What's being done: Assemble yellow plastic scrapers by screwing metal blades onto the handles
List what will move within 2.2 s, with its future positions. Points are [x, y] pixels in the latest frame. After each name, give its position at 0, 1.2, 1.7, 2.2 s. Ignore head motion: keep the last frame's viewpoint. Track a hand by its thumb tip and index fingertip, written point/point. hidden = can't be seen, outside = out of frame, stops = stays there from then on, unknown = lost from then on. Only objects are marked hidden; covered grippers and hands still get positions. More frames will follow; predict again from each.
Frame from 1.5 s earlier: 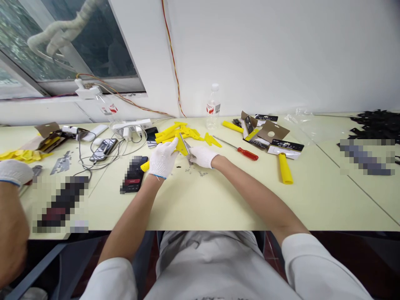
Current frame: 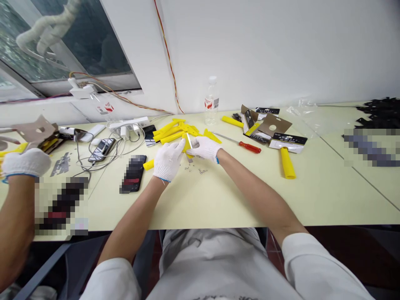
yellow plastic scraper with metal blade: [181, 146] [182, 143] [182, 142] [172, 138]
left hand: [181, 151]/[183, 140] [184, 148]/[188, 142] [185, 148]/[188, 147] [173, 142]/[171, 139]

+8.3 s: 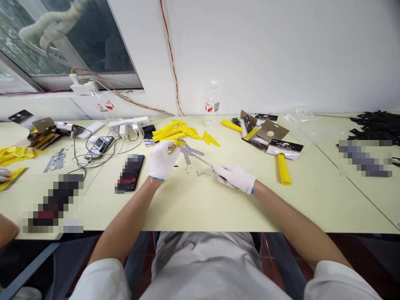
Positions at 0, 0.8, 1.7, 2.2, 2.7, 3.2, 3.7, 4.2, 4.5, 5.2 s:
right hand: [211, 167]/[213, 176] [213, 167]/[215, 180] [212, 165]/[215, 176] [215, 166]/[217, 168] [212, 168]/[218, 176] [214, 166]/[217, 169] [212, 173]/[220, 176] [214, 165]/[215, 169] [213, 169]/[220, 176] [216, 165]/[217, 174]

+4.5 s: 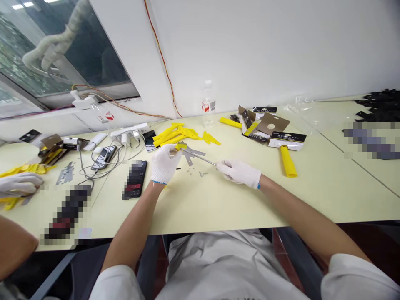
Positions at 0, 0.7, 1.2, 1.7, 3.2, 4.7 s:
right hand: [215, 168]/[223, 174] [217, 163]/[220, 172] [216, 165]/[218, 166] [215, 170]/[224, 170] [213, 166]/[219, 176] [214, 166]/[218, 173]

